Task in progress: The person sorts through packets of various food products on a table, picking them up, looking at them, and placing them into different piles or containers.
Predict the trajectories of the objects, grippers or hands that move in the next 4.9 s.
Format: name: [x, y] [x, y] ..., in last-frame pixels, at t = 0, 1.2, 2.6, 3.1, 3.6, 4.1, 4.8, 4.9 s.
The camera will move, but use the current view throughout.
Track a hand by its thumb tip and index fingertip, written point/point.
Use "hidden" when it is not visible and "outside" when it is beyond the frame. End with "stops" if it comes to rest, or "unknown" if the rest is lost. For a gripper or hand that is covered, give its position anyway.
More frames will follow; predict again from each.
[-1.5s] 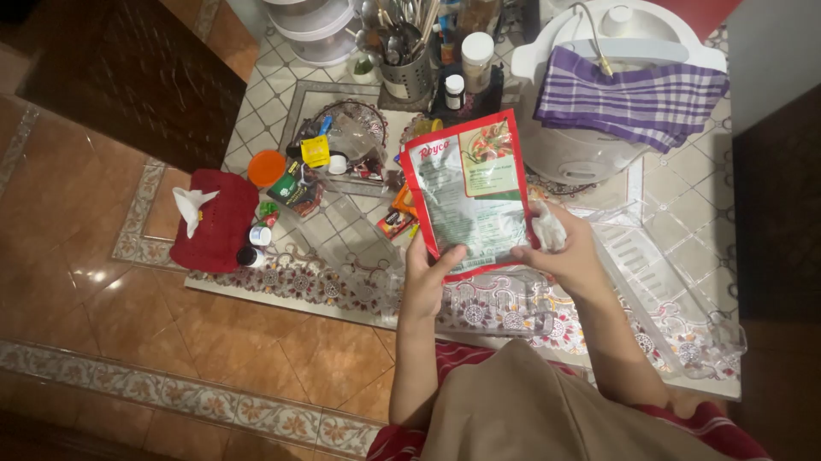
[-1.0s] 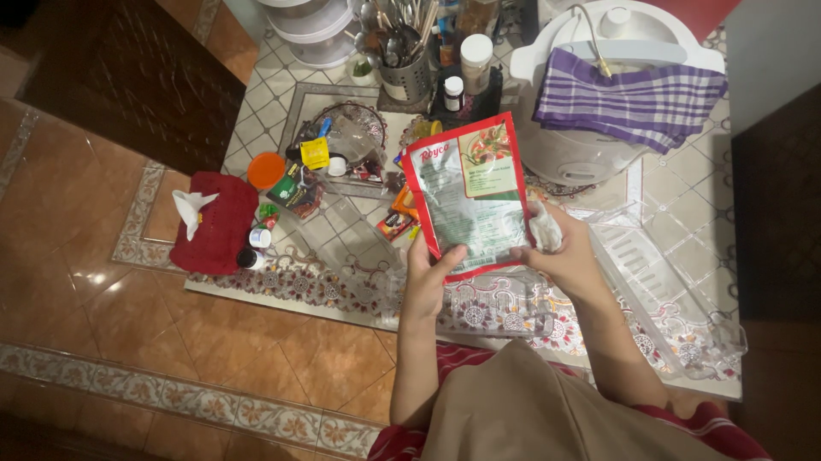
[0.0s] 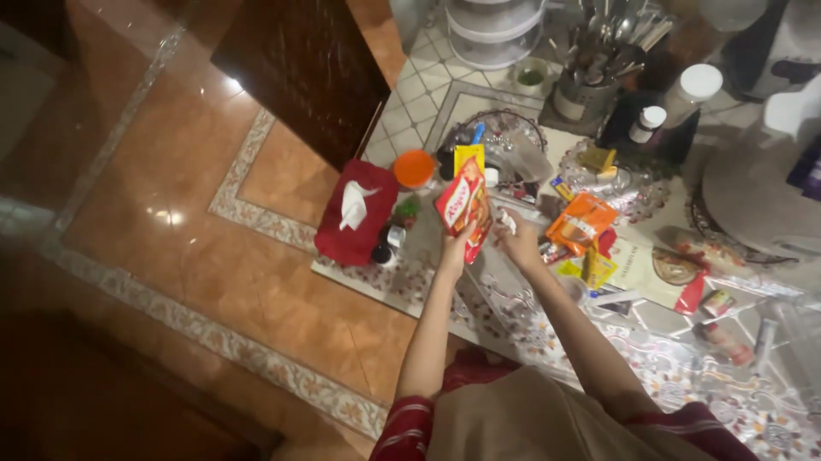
red Royco seasoning packet: [464, 209] [456, 199] [447, 188] [445, 197] stops
cream and red biryani packet: [654, 271] [654, 271] [654, 271] [654, 271] [629, 264] [655, 273] [625, 265] [633, 262]
crumpled white tissue: [507, 224] [462, 220] [477, 216] [542, 238] [619, 264] [712, 294] [716, 302] [729, 301]
dark green packet: hidden hidden [459, 200] [467, 218] stops
left hand: [473, 223]/[469, 209] [440, 196]/[440, 198] [451, 211]/[452, 188] [549, 246]/[558, 225] [608, 286]/[611, 270] [622, 294]/[617, 291] [614, 267]/[636, 260] [625, 267]/[641, 257]
right hand: [498, 230]/[499, 207] [446, 228]/[470, 201] [464, 221]/[469, 207] [566, 244]/[576, 232] [662, 283]/[688, 284] [682, 293]/[694, 280] [685, 298]/[681, 287] [696, 297]/[691, 287]

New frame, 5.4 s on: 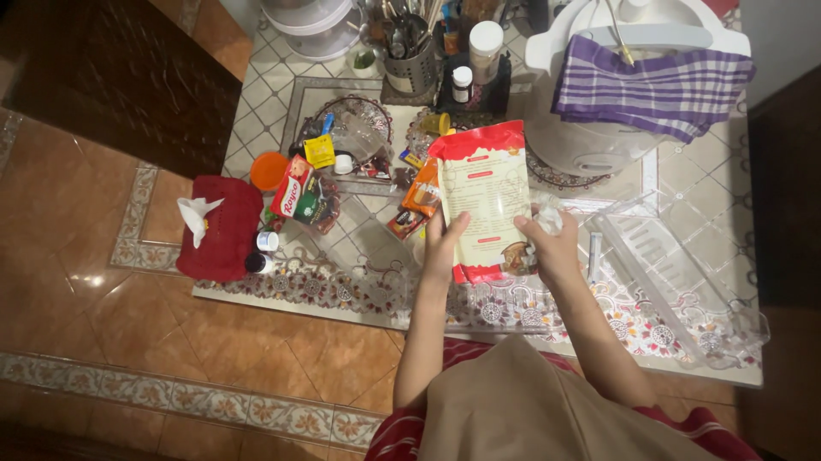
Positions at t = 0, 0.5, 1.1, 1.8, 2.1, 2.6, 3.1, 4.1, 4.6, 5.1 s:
cream and red biryani packet: [485, 202] [469, 209] [432, 222] [344, 210] [300, 218] [258, 208] [313, 179] [314, 191] stops
dark green packet: [308, 202] [308, 202] [308, 202] [313, 204] [315, 204] [319, 205] [319, 198] [326, 206] stops
left hand: [465, 215]/[466, 197] [438, 218]/[454, 199] [403, 234]/[426, 222] [346, 231]/[334, 215] [313, 237]/[305, 226] [281, 225]/[267, 220] [328, 199]/[307, 188] [330, 227]/[309, 208] [328, 217]/[297, 206] [343, 236]/[301, 227]
right hand: [519, 221]/[522, 210] [486, 230]/[475, 204] [431, 257]/[408, 243] [356, 205]/[351, 200] [348, 190]/[347, 188] [337, 196]/[340, 191] [334, 196]/[332, 188] [324, 215]/[347, 188] [336, 224]/[351, 190] [355, 225]/[365, 197]

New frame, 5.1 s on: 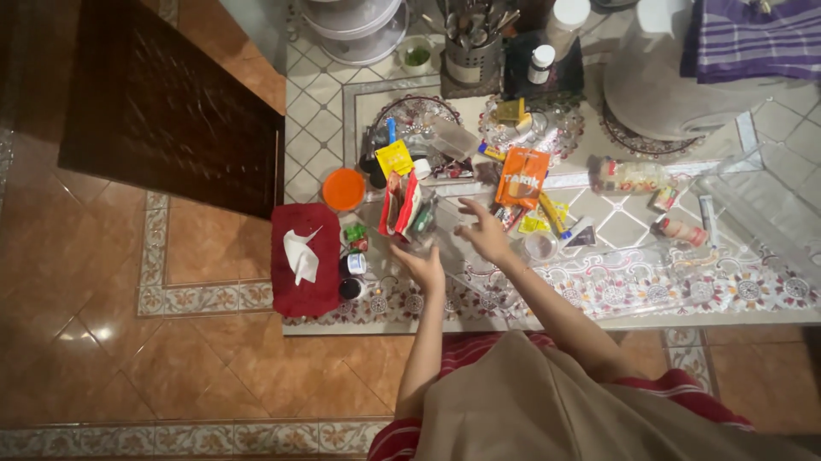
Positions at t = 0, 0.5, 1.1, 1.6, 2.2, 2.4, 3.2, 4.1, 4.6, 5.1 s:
orange Tarik sachet: [522, 177] [524, 174] [470, 215] [462, 228] [477, 223] [493, 236] [466, 245] [510, 206] [509, 193] [514, 185]
left hand: [435, 244]/[389, 243] [457, 256]/[452, 247] [467, 227]/[480, 226] [440, 234]/[464, 225] [479, 231]/[486, 228] [493, 242]/[500, 240] [455, 243]/[470, 239] [484, 235]/[478, 216] [483, 218]/[480, 207] [477, 212]/[475, 201]
right hand: [459, 230]/[461, 199] [525, 188]/[537, 194] [495, 230]/[492, 224] [474, 261]/[456, 243] [501, 245]/[499, 220] [510, 229]/[515, 209] [476, 258]/[467, 247] [523, 203]/[521, 199] [512, 195]/[533, 165] [493, 133]/[490, 124]

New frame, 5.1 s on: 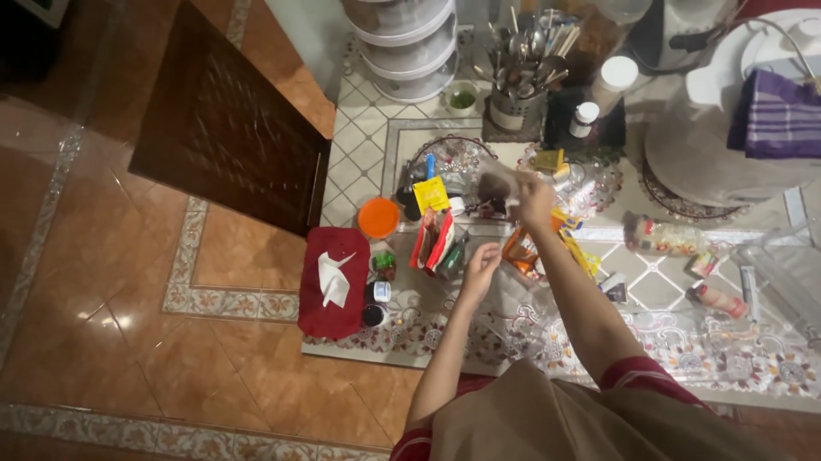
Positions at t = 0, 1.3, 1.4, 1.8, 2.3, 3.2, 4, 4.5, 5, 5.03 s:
clear zip bag with brown contents: [498, 182] [493, 208] [488, 205] [476, 196] [475, 202] [538, 234] [591, 260] [621, 269] [636, 277] [638, 279]
crumpled white tissue: hidden hidden hidden [551, 239] [511, 252] hidden hidden hidden hidden hidden
left hand: [499, 255]/[497, 245] [492, 243]/[486, 230] [487, 241]/[478, 224] [483, 233]/[475, 216] [498, 234]/[491, 230] [526, 247]/[525, 234] [568, 229]/[566, 219] [588, 239]/[596, 238] [605, 252]/[597, 243] [604, 253]/[595, 245]
right hand: [521, 182]/[520, 172] [525, 251]/[531, 242] [531, 246]/[538, 234] [561, 231]/[562, 227] [511, 247]/[515, 240] [588, 193]/[561, 206] [611, 232]/[609, 217] [631, 233]/[627, 230] [658, 252]/[652, 256] [661, 253]/[654, 253]

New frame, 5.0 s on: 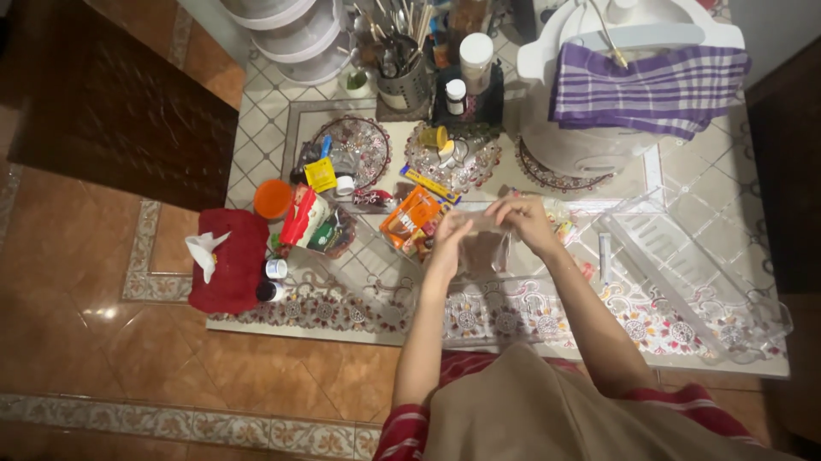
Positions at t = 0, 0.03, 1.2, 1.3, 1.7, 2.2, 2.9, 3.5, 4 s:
clear zip bag with brown contents: [482, 243] [483, 245] [482, 247] [481, 246] [479, 246] [438, 238] [338, 424] outside outside
left hand: [470, 222]/[465, 214] [469, 223]/[464, 215] [473, 230]/[472, 227] [473, 231]/[470, 230] [471, 232]/[464, 222] [423, 229]/[416, 228] [322, 438]/[322, 433] outside outside
right hand: [504, 219]/[498, 223] [504, 220]/[497, 220] [496, 226]/[481, 223] [496, 229]/[479, 221] [485, 226]/[480, 223] [453, 209]/[462, 194] [324, 412]/[310, 403] outside outside

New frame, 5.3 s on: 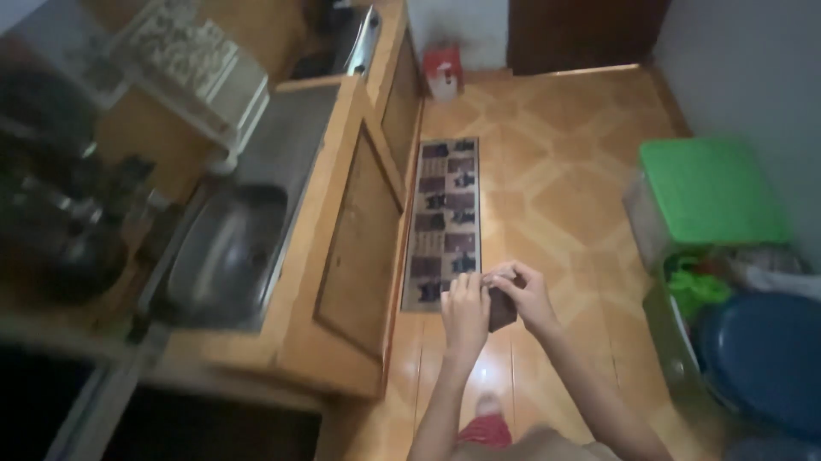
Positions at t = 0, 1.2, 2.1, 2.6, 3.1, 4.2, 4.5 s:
clear zip bag with brown contents: [499, 302] outside outside outside outside outside outside
left hand: [485, 288]/[482, 279] outside outside outside outside outside outside
right hand: [495, 279]/[492, 276] outside outside outside outside outside outside

